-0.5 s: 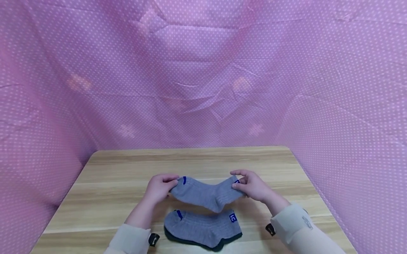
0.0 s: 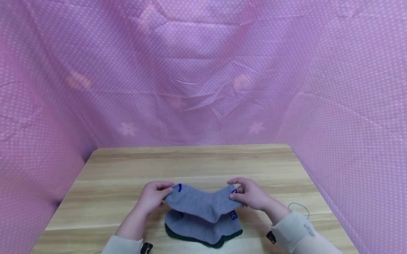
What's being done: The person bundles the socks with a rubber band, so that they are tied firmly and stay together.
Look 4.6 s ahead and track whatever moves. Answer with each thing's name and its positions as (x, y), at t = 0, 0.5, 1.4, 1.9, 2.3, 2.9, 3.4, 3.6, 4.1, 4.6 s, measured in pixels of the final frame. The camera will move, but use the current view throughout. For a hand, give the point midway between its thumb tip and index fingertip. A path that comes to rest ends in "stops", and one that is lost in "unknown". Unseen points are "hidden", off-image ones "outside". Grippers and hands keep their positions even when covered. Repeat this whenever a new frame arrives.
gray sock with blue logo: (204, 205) (203, 215) (203, 222) (204, 223) (203, 222) (203, 222) (203, 222) (203, 220) (201, 217) (192, 208)
dark green socks: (205, 243) (205, 243) (205, 243) (205, 243) (205, 243) (205, 243) (205, 243) (176, 233) (212, 242) (205, 226)
left hand: (170, 187) (168, 195) (170, 205) (170, 209) (192, 206) (222, 241) (219, 244) (218, 242) (214, 239) (204, 233)
right hand: (225, 189) (224, 199) (224, 209) (225, 213) (225, 207) (223, 231) (222, 227) (222, 225) (223, 222) unknown

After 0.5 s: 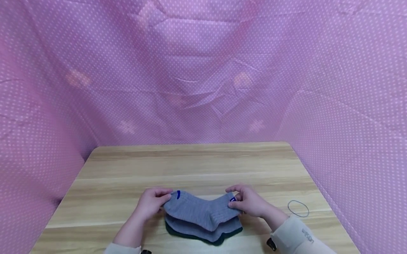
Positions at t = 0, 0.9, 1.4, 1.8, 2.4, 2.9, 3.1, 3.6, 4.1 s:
gray sock with blue logo: (203, 212) (203, 220) (204, 221) (204, 220) (204, 220) (204, 220) (203, 218) (202, 214) (192, 206)
dark green socks: (205, 241) (205, 241) (205, 241) (205, 241) (205, 241) (205, 241) (177, 231) (213, 239) (206, 225)
left hand: (169, 193) (170, 202) (171, 206) (192, 204) (222, 239) (219, 241) (218, 240) (214, 236) (204, 230)
right hand: (224, 197) (224, 207) (225, 210) (225, 205) (223, 228) (222, 225) (222, 223) (223, 220) unknown

